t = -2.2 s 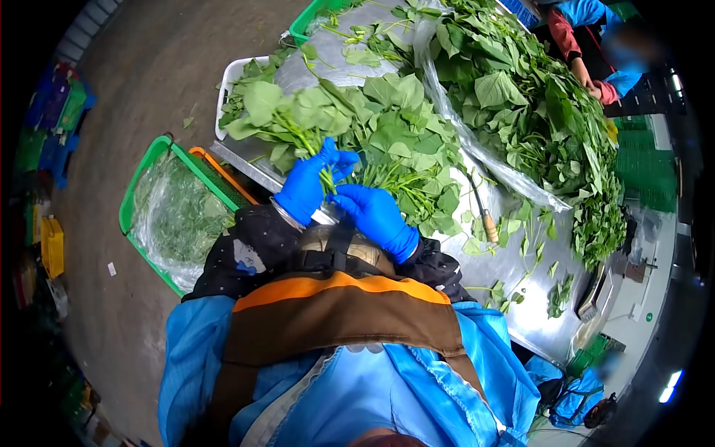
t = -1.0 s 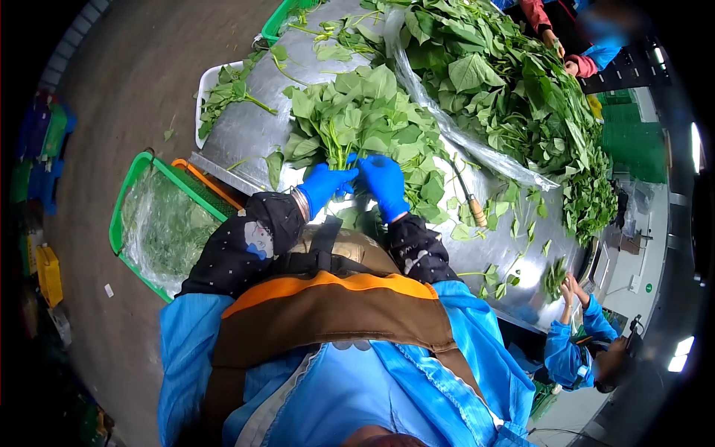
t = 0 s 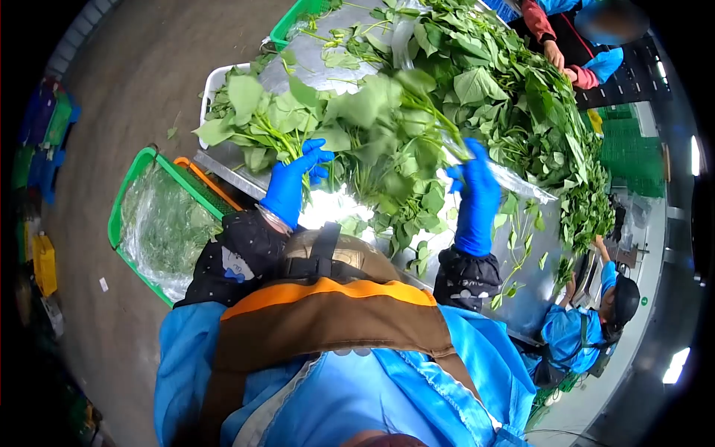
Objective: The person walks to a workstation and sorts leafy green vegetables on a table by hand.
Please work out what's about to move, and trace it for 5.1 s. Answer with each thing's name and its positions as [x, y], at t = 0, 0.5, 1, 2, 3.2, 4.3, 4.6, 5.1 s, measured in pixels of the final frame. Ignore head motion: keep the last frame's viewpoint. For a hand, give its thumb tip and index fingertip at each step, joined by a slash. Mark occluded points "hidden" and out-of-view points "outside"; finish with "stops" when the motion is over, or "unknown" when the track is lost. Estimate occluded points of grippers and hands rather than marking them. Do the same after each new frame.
bunch of leafy green stems: [268, 123] [276, 115] [298, 120] [261, 119] [287, 114] [298, 111] [294, 110] [220, 90]
left hand: [316, 154]/[324, 145] [327, 148]/[336, 141] [342, 153]/[354, 147] [306, 142]/[311, 136] [309, 145]/[329, 148] [326, 157]/[330, 142] [313, 146]/[328, 139] [244, 101]/[249, 110]
right hand: [472, 162]/[467, 144] [394, 177]/[396, 155] [359, 197]/[360, 179] [359, 193]/[355, 179] [369, 184]/[356, 188] [341, 145]/[340, 142] [343, 137]/[337, 142] [288, 199]/[287, 207]

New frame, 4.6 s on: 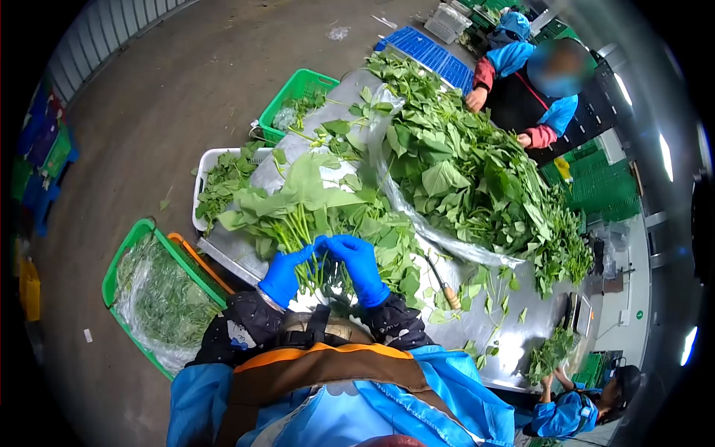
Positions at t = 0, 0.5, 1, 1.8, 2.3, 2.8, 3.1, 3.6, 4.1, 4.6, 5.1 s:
bunch of leafy green stems: [290, 215] [229, 192] [218, 201] [260, 203] [333, 235] [305, 209] [305, 177] [298, 196] [324, 206] [319, 203] [311, 208]
left hand: [307, 247]/[318, 240] [249, 204]/[253, 213] [232, 216]/[233, 225] [293, 237]/[296, 241] [343, 285]/[354, 280] [319, 235]/[330, 233] [321, 226]/[332, 214] [319, 226]/[328, 221] [340, 240]/[344, 237] [343, 245]/[343, 246] [325, 238]/[325, 243]
right hand: [332, 240]/[326, 244] [289, 290]/[287, 296] [363, 287]/[361, 259] [402, 247]/[401, 247] [344, 287]/[348, 280] [347, 307]/[349, 298] [396, 266]/[374, 256] [346, 273]/[342, 276] [357, 254]/[355, 248] [356, 259]/[353, 259] [339, 272]/[345, 274]

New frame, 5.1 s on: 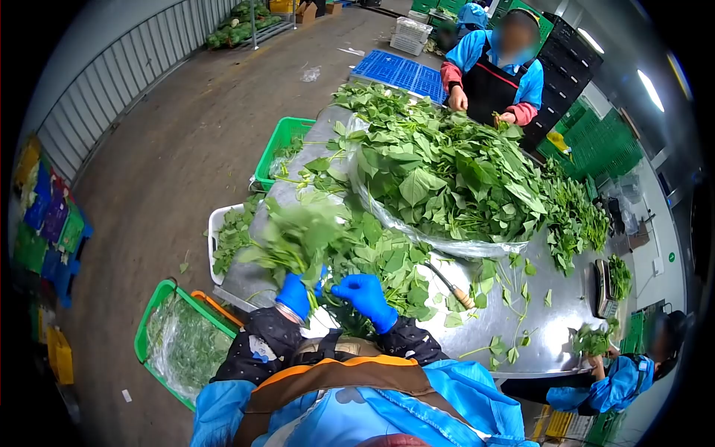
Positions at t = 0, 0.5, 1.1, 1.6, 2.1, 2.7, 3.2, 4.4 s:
bunch of leafy green stems: [297, 240] [279, 223] [304, 235] [355, 237] [326, 215] [331, 227] [308, 232] [302, 232]
left hand: [315, 264]/[317, 269] [309, 246]/[310, 251] [303, 250]/[318, 252] [356, 243]/[363, 253] [351, 248]/[351, 247] [350, 263]/[361, 260] [324, 252]/[330, 256] [330, 255]/[334, 255]
right hand: [333, 292]/[340, 293] [336, 268]/[334, 251] [349, 286]/[343, 287] [378, 298]/[374, 301] [367, 292]/[381, 268] [356, 280]/[351, 285] [390, 287]/[385, 283] [451, 255]/[450, 252]

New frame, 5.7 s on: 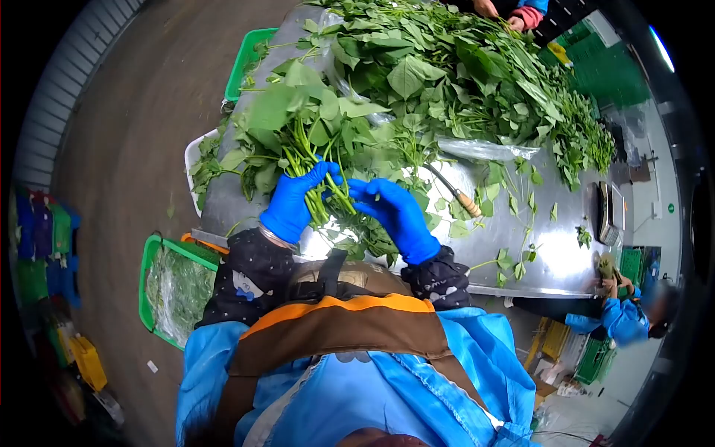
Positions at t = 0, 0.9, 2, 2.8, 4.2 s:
bunch of leafy green stems: [293, 134] [189, 139] [553, 233] [563, 251] [547, 266]
left hand: [318, 164]/[328, 163] [286, 166]/[279, 158] [428, 276]/[430, 278] [460, 250]/[455, 246] [317, 174]/[305, 172]
right hand: [387, 183]/[369, 186] [347, 213]/[346, 195] [511, 242]/[522, 229] [561, 267]/[567, 259] [335, 201]/[333, 183]

